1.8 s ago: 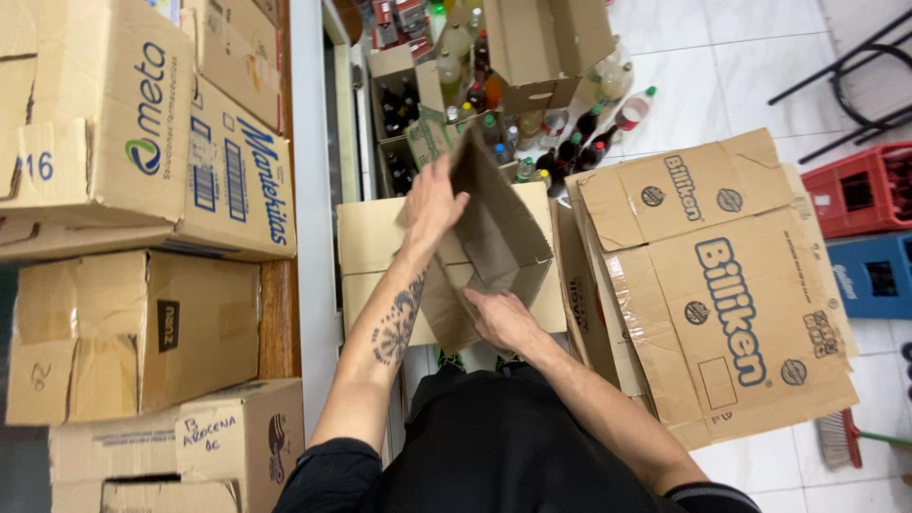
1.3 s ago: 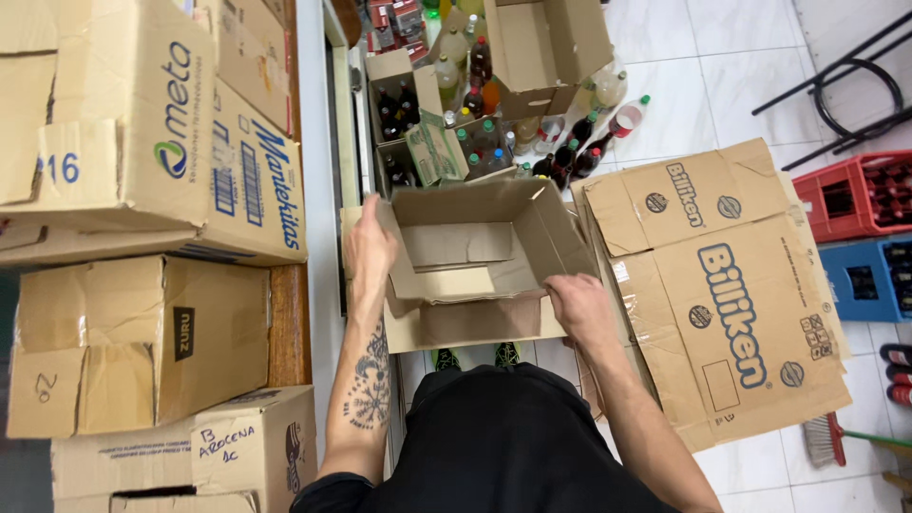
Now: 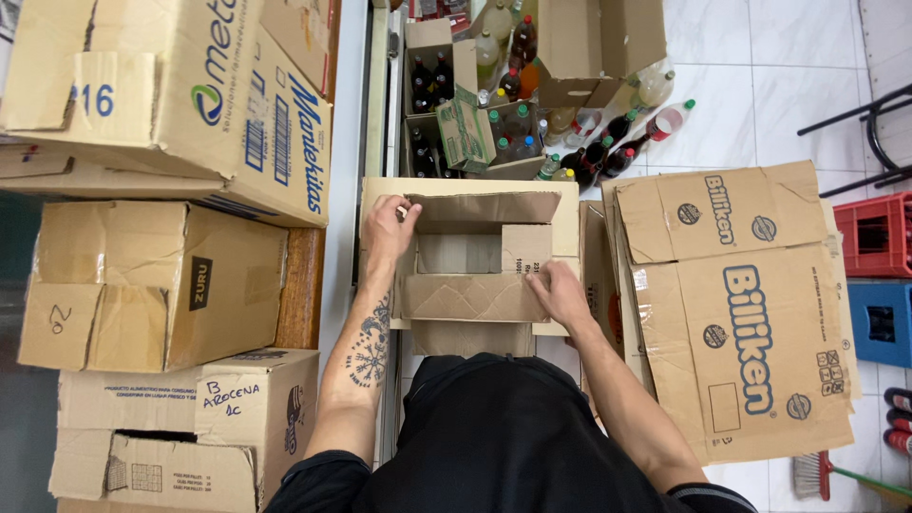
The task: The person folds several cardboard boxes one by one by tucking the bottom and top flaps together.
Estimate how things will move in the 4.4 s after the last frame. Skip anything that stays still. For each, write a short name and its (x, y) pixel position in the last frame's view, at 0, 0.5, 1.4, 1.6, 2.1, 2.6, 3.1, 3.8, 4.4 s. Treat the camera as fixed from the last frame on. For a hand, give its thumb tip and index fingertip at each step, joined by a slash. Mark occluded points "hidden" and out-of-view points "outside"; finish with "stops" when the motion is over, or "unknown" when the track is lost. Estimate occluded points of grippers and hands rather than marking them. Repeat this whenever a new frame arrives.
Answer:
small plain brown cardboard box: (477, 265) (479, 259) (482, 272) (484, 272) (488, 272) (482, 267) (510, 208) (490, 235) (490, 232)
left hand: (419, 209)/(410, 211) (448, 209)/(426, 206) (476, 274)/(502, 269) (483, 275)/(499, 275) (487, 276)/(499, 266) (424, 245)/(409, 251) (348, 225)/(389, 224) (426, 244)/(404, 220) (423, 201)/(443, 183)
right hand: (525, 280)/(538, 280) (505, 253)/(531, 230) (538, 256)/(549, 219) (537, 258)/(547, 219) (511, 265)/(537, 230) (539, 244)/(548, 250) (644, 235)/(616, 206) (541, 281)/(553, 246) (549, 286)/(559, 282)

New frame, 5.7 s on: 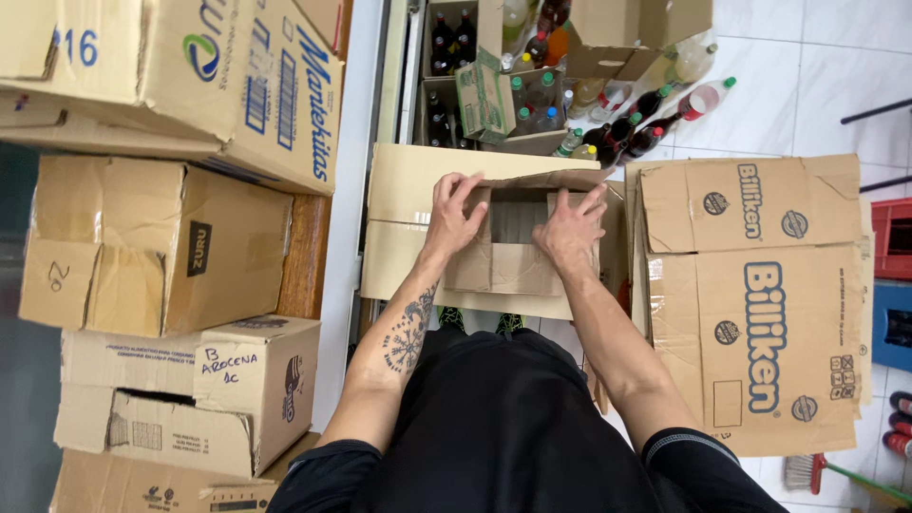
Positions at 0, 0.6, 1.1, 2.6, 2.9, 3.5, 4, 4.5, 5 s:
small plain brown cardboard box: (519, 232) (514, 251) (513, 256) (410, 290) outside outside outside outside outside
left hand: (485, 207)/(482, 180) (471, 245)/(472, 241) (483, 262)/(503, 251) (330, 462)/(230, 431) outside outside outside outside outside
right hand: (543, 231)/(564, 193) (586, 227)/(606, 206) (537, 248)/(557, 230) (408, 294)/(388, 265) (348, 469)/(316, 444) outside outside outside outside

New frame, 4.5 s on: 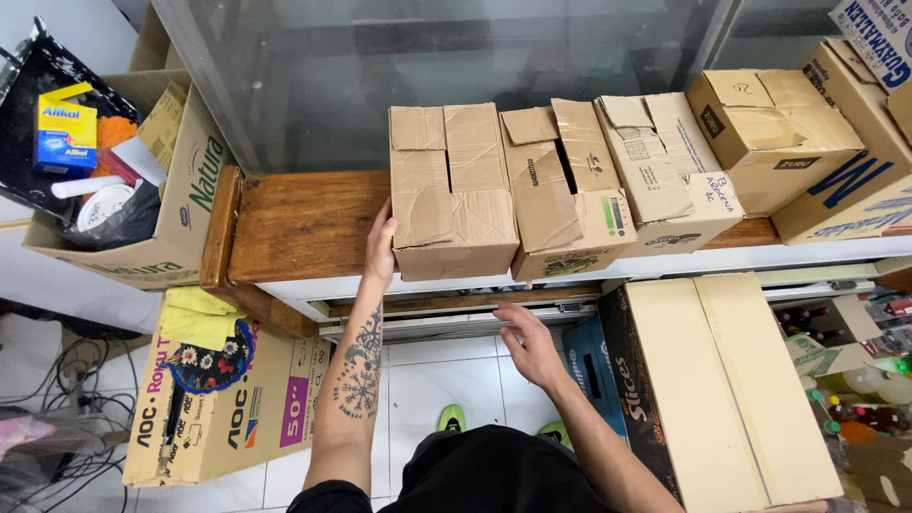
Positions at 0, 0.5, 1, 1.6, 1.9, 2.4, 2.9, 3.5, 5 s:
Billiken cardboard box: outside outside outside outside outside outside outside (882, 434) outside
left hand: (396, 217)/(392, 195) (412, 272)/(420, 285) (572, 367)/(575, 363) outside outside outside (719, 439)/(729, 439) (702, 341)/(688, 344) (871, 261)/outside
right hand: (503, 328)/(492, 312) (546, 356)/(535, 345) (609, 445)/(612, 430) outside outside outside outside outside outside

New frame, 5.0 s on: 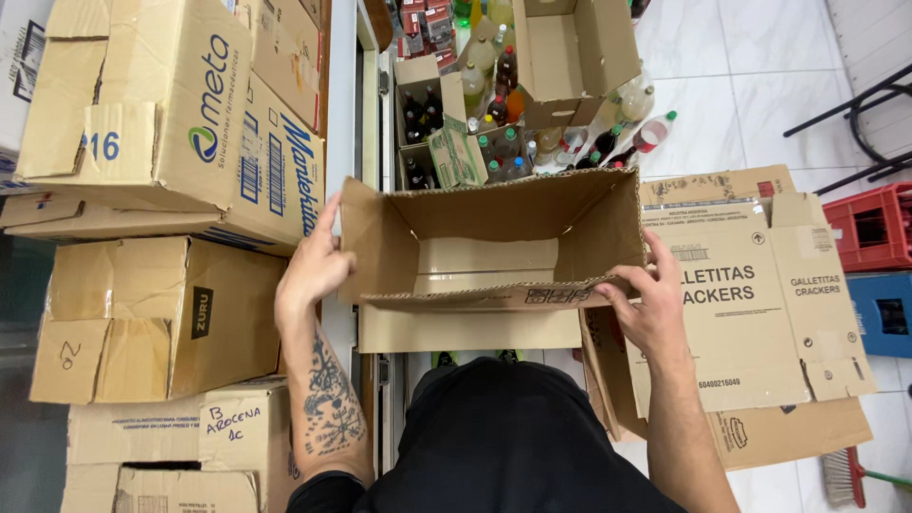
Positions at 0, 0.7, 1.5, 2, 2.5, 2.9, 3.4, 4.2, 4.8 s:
Billiken cardboard box: (492, 239) (469, 237) (477, 236) (488, 236) (491, 246) (490, 245) (491, 249) (491, 253) (473, 244)
left hand: (351, 273)/(341, 197) (344, 213)/(372, 175) (345, 216)/(382, 177) (438, 210)/(420, 195) (418, 191)/(405, 207) (423, 225)/(422, 214) (447, 238)/(490, 228) (540, 240)/(528, 180) (441, 209)/(452, 179)
right hand: (598, 278)/(612, 269) (574, 305)/(581, 300) (576, 255)/(579, 259) (540, 231)/(589, 206) (565, 223)/(580, 202) (581, 229)/(591, 224) (581, 230)/(597, 202) (571, 223)/(584, 191) (519, 216)/(573, 183)

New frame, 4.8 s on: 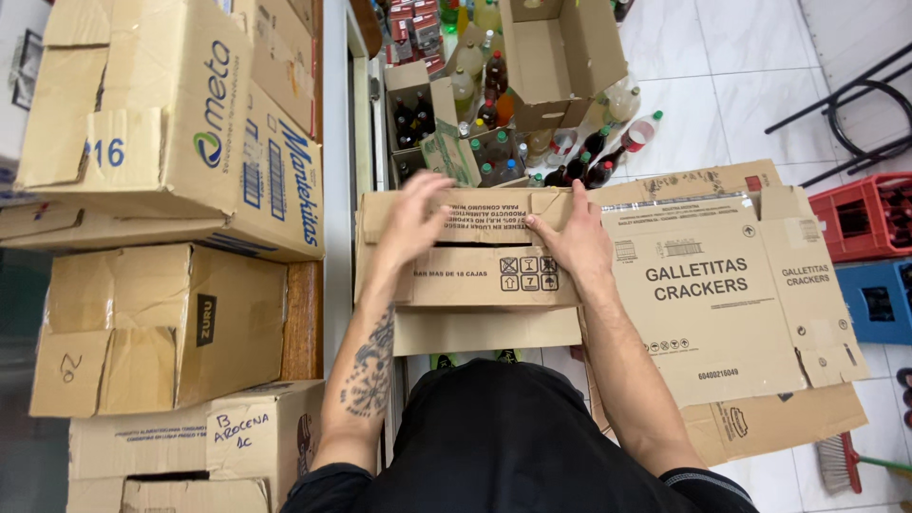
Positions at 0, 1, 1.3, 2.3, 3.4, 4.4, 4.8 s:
Billiken cardboard box: (477, 247) (491, 227) (499, 216) (482, 246) (487, 250) stops
left hand: (446, 212)/(456, 182) (337, 225)/(365, 231) (344, 240)/(351, 217) (385, 224)/(412, 206) (434, 211)/(403, 223) (431, 246)/(428, 240) (426, 251)/(414, 232)
right hand: (524, 217)/(575, 183) (653, 217)/(609, 211) (591, 271)/(612, 221) (563, 296)/(578, 292) (535, 238)/(571, 198) (551, 227)/(574, 222) (548, 246)/(574, 227)

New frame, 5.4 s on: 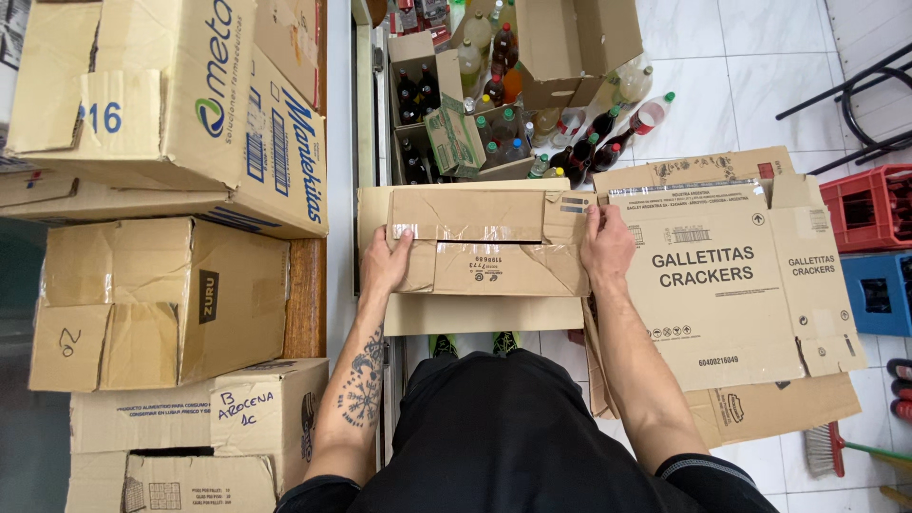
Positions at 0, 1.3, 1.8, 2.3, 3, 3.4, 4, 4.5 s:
Billiken cardboard box: (489, 242) (491, 248) (499, 284) (520, 386) outside outside outside outside
left hand: (414, 233)/(399, 232) (401, 248)/(395, 261) (411, 347)/(388, 331) outside outside outside outside outside
right hand: (590, 205)/(594, 213) (569, 245)/(595, 213) (586, 254)/(596, 218) (682, 300)/(645, 220) (657, 439)/(603, 383) (589, 421)/(537, 373) outside outside

